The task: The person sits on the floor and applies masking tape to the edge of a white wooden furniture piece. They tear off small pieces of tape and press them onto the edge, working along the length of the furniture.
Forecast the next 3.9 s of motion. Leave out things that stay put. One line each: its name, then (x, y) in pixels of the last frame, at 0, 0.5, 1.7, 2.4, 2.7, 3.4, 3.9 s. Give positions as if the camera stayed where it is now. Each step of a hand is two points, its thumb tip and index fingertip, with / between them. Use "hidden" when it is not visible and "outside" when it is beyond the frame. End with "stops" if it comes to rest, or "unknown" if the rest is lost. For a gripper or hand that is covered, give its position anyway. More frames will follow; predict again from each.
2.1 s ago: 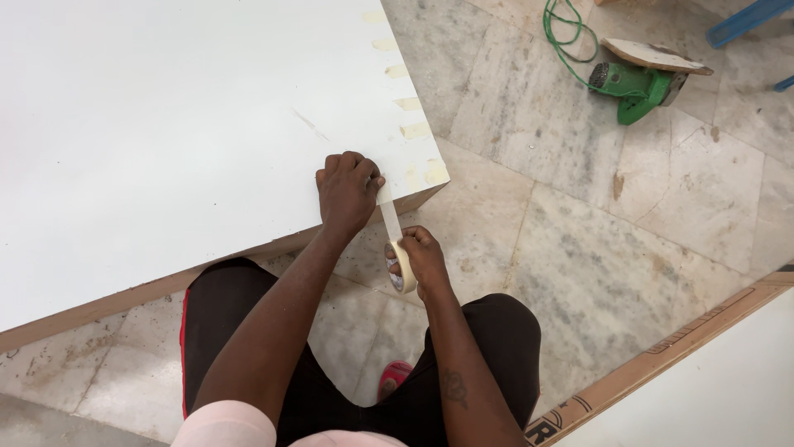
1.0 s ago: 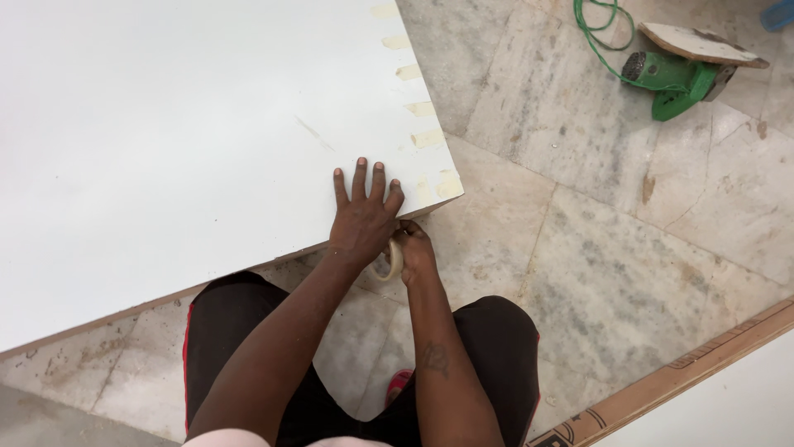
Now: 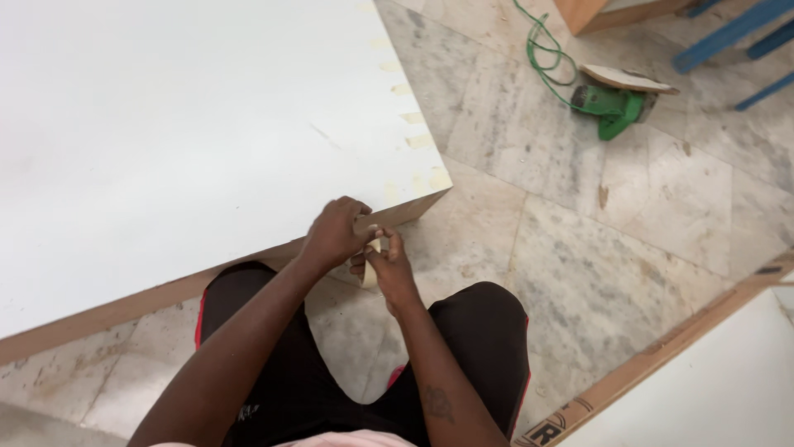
roll of masking tape: (370, 263) (378, 236) (379, 247) (370, 255) (359, 263) (354, 274) (349, 263)
left hand: (376, 231)/(364, 216) (377, 207)/(371, 209) (366, 203)/(365, 197) (379, 231)/(367, 186) (370, 225)/(366, 186) (353, 249)/(342, 252) (344, 215)/(339, 216)
right hand: (368, 246)/(371, 227) (373, 230)/(387, 212) (377, 222)/(381, 228) (380, 232)/(380, 228) (374, 239)/(367, 236) (350, 261)/(356, 244) (349, 245)/(382, 225)

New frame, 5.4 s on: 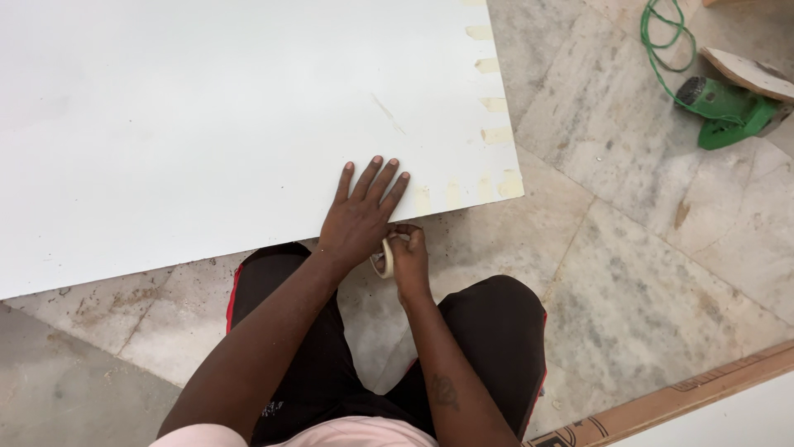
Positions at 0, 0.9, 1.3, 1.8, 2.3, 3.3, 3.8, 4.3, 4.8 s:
roll of masking tape: (383, 258) (411, 280) (390, 278) (379, 282) (364, 270) (369, 282) (366, 281) (366, 274) (361, 275)
left hand: (390, 228)/(404, 175) (376, 214)/(406, 173) (391, 261)/(376, 242) (382, 265)/(372, 259) (362, 242)/(353, 247) (362, 194)/(357, 195) (363, 196)/(360, 190) (373, 243)/(373, 193) (368, 249)/(371, 198)
right hand: (394, 234)/(394, 226) (435, 261)/(425, 259) (381, 275)/(397, 244) (368, 279)/(402, 235) (359, 279)/(391, 235) (375, 261)/(370, 248) (370, 245)/(366, 252) (373, 245)/(370, 240) (371, 245)/(359, 241)

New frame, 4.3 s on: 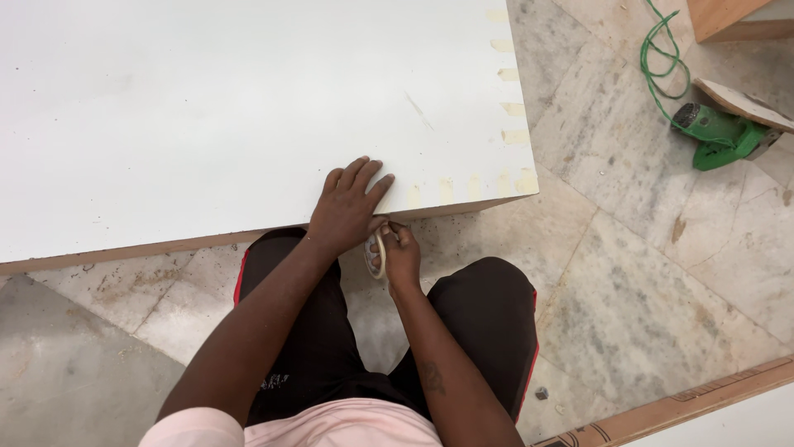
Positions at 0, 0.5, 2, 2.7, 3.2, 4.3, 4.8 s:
roll of masking tape: (376, 253) (368, 257) (351, 281) (347, 282) (342, 275) (325, 274) (311, 295)
left hand: (386, 222)/(389, 175) (380, 228)/(387, 179) (338, 184)/(332, 186) (340, 188)/(335, 188) (352, 195)/(339, 169) (338, 234)/(333, 189) (318, 236)/(330, 194)
right hand: (384, 226)/(380, 223) (380, 228)/(368, 225) (349, 246)/(356, 238) (347, 249)/(343, 253) (347, 244)/(341, 248) (340, 243)/(334, 238) (313, 263)/(317, 260)

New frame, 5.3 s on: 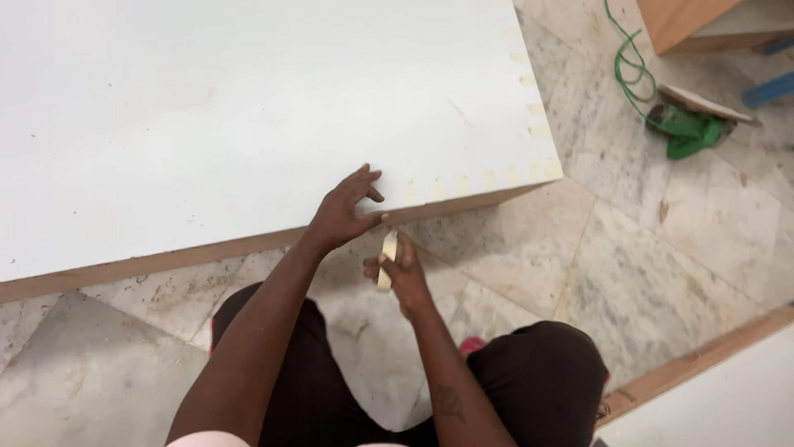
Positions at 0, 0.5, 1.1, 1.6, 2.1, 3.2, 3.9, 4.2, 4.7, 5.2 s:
roll of masking tape: (387, 262) (382, 241) (381, 245) (382, 246) (389, 264) (378, 249) (367, 245) (367, 241) (356, 249) (350, 261)
left hand: (386, 218)/(378, 202) (388, 207)/(380, 205) (384, 194)/(379, 193) (388, 193)/(383, 186) (400, 215)/(396, 175) (379, 231)/(377, 201) (375, 192)/(367, 192) (371, 189)/(364, 188) (377, 205)/(367, 163) (363, 242)/(366, 187)
right hand: (380, 253)/(393, 230) (375, 234)/(417, 215) (381, 223)/(393, 219) (382, 221)/(380, 216) (399, 236)/(393, 238) (374, 246)/(376, 232) (370, 229)/(373, 223) (373, 227)/(373, 223) (363, 230)/(363, 223) (358, 239)/(352, 235)

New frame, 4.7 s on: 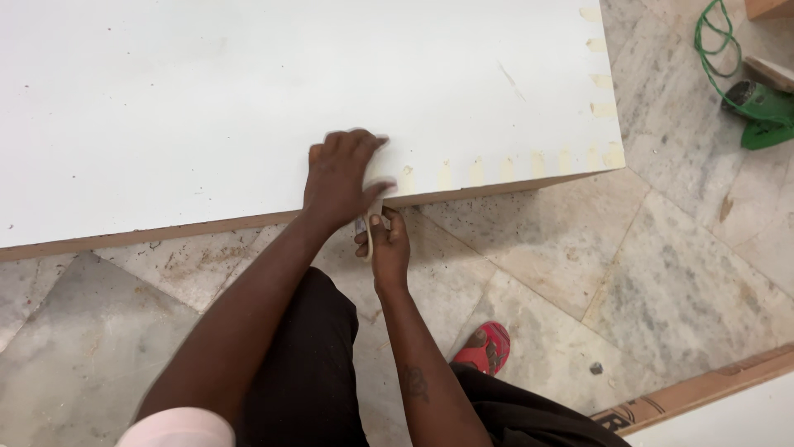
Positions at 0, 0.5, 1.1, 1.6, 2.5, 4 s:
roll of masking tape: (366, 236) (361, 245) (344, 262) (332, 244) (336, 261) (353, 279)
left hand: (389, 190)/(379, 143) (372, 229)/(378, 169) (355, 230)/(370, 174) (332, 214)/(322, 219) (340, 181)/(334, 175) (320, 211)/(343, 174)
right hand: (374, 215)/(375, 207) (370, 223)/(365, 218) (341, 250)/(352, 233) (333, 240)/(370, 210) (341, 236)/(344, 224) (361, 251)/(365, 248)

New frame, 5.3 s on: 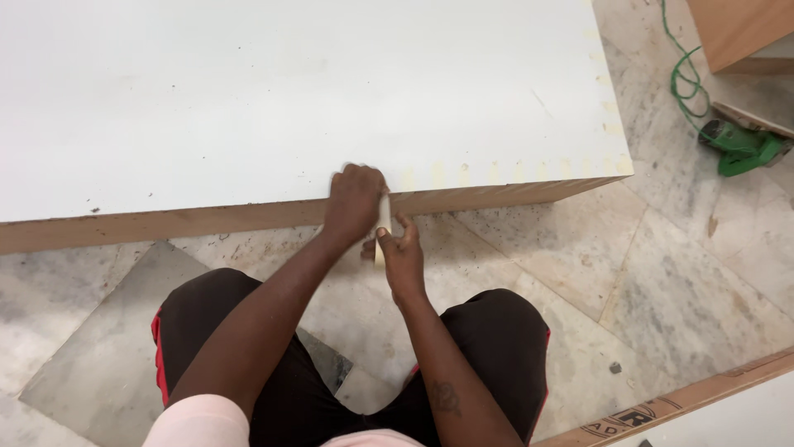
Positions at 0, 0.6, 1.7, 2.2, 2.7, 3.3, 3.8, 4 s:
roll of masking tape: (381, 237) (362, 266) (345, 258) (332, 271) (329, 256) (333, 238) (328, 236) (324, 236)
left hand: (378, 189)/(377, 191) (369, 174)/(362, 178) (358, 226)/(369, 175) (359, 223)/(369, 176) (335, 232)/(323, 223) (335, 199)/(328, 200) (329, 179)/(323, 180) (329, 177)/(321, 178)
right hand: (382, 229)/(397, 215) (370, 229)/(366, 238) (358, 223)/(351, 221) (352, 242)/(342, 237) (321, 243)/(333, 215) (328, 225)/(348, 216) (328, 210)/(331, 211) (325, 207)/(326, 210)

